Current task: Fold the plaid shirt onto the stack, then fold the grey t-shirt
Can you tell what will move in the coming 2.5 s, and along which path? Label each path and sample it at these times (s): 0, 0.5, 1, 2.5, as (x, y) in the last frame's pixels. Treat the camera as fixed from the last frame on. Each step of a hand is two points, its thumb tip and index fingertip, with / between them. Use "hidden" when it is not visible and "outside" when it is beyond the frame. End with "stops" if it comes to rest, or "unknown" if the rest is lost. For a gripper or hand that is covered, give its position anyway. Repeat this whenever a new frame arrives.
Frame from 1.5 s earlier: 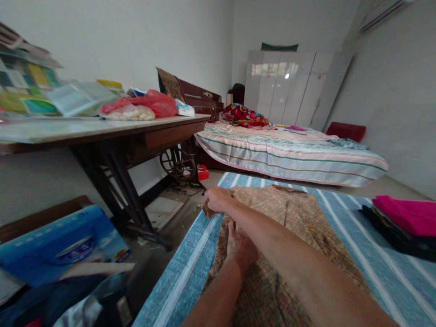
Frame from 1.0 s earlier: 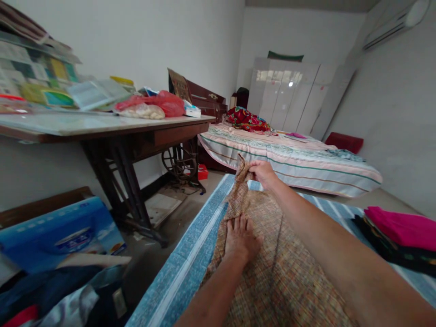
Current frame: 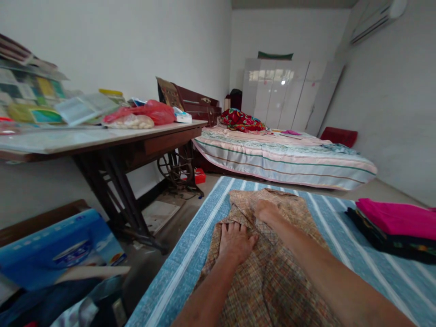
brown plaid shirt: (269, 256) (268, 261) (268, 300) outside
left hand: (256, 234)/(245, 230) (249, 230)/(243, 229) (190, 301)/(185, 303) outside
right hand: (254, 213)/(257, 210) (256, 197)/(261, 202) (260, 195)/(262, 199) (303, 177)/(303, 179)

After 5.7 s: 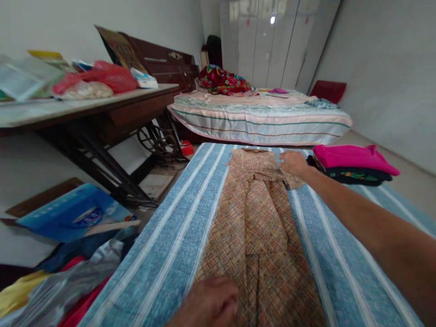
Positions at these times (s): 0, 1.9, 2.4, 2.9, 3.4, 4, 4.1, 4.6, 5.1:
brown plaid shirt: (258, 232) (251, 205) (258, 208) (257, 207) (260, 205) (257, 205) (255, 204) (253, 207) (249, 208)

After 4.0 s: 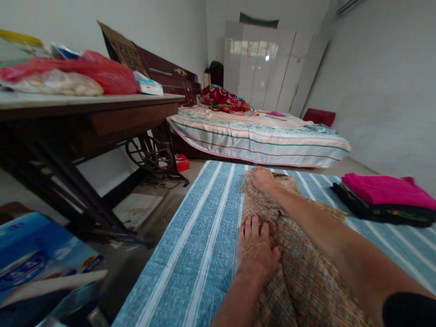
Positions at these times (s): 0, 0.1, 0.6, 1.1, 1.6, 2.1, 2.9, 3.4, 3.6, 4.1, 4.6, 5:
brown plaid shirt: (294, 254) (292, 254) (292, 260) (283, 261) (285, 256) (281, 241) (285, 235) stops
left hand: (281, 247)/(266, 223) (281, 247)/(263, 221) (277, 244)/(259, 216) (254, 222)/(259, 216) (253, 216)/(260, 212) (253, 187)/(256, 180) (255, 186)/(256, 180) (249, 174)/(251, 171) (257, 175)/(258, 173) (261, 175)/(258, 171) (260, 176)/(258, 176) (254, 180)/(256, 182)
right hand: (250, 178)/(252, 177) (251, 185)/(251, 186) unknown

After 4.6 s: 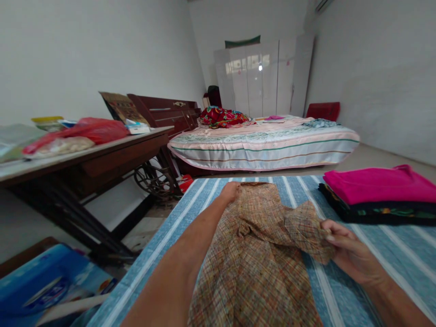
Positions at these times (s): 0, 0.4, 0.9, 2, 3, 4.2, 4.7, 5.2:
brown plaid shirt: (258, 254) (256, 254) (258, 255) (259, 265) (261, 295) (263, 311) (261, 299) (263, 293)
left hand: (240, 190)/(239, 189) (233, 195)/(237, 196) (227, 189)/(225, 187) (237, 210)/(238, 208) (248, 236)/(247, 238) (236, 312)/(238, 319) (243, 255)/(243, 252) (243, 227)/(246, 228)

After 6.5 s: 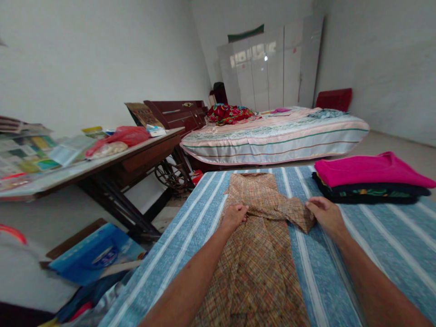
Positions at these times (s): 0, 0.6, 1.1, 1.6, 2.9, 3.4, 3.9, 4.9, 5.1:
brown plaid shirt: (256, 245) (256, 244) (256, 244) (258, 245) (259, 239) (259, 239) (259, 238) (259, 234) (256, 231)
left hand: (246, 207)/(248, 215) (244, 211)/(248, 214) (243, 211)/(247, 212) (244, 213)/(248, 211) (245, 208)/(244, 212) (244, 208)/(241, 209) (242, 212)/(243, 210) (243, 214)/(242, 206) (242, 214)/(242, 206)
right hand: (305, 203)/(308, 204) (296, 216)/(291, 218) (324, 194)/(325, 192) (333, 210)/(325, 195) (339, 231)/(350, 211) (339, 238)/(353, 216) unknown

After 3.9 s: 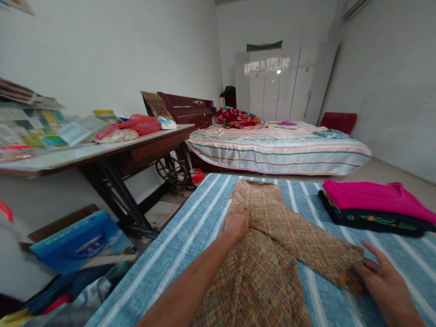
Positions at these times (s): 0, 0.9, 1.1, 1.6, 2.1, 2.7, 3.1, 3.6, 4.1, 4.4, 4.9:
brown plaid shirt: (263, 250) (262, 246) (260, 241) (262, 239) (263, 239) (263, 243) (262, 243) (261, 240) (261, 239) (260, 238) (257, 234)
left hand: (248, 220)/(248, 217) (248, 222)/(247, 213) (247, 222)/(247, 213) (247, 222)/(247, 214) (248, 222)/(246, 213) (249, 221)/(247, 213) (249, 222)/(247, 213) (249, 221)/(247, 213) (249, 222)/(247, 213) (247, 220)/(245, 211) (243, 210)/(242, 209)

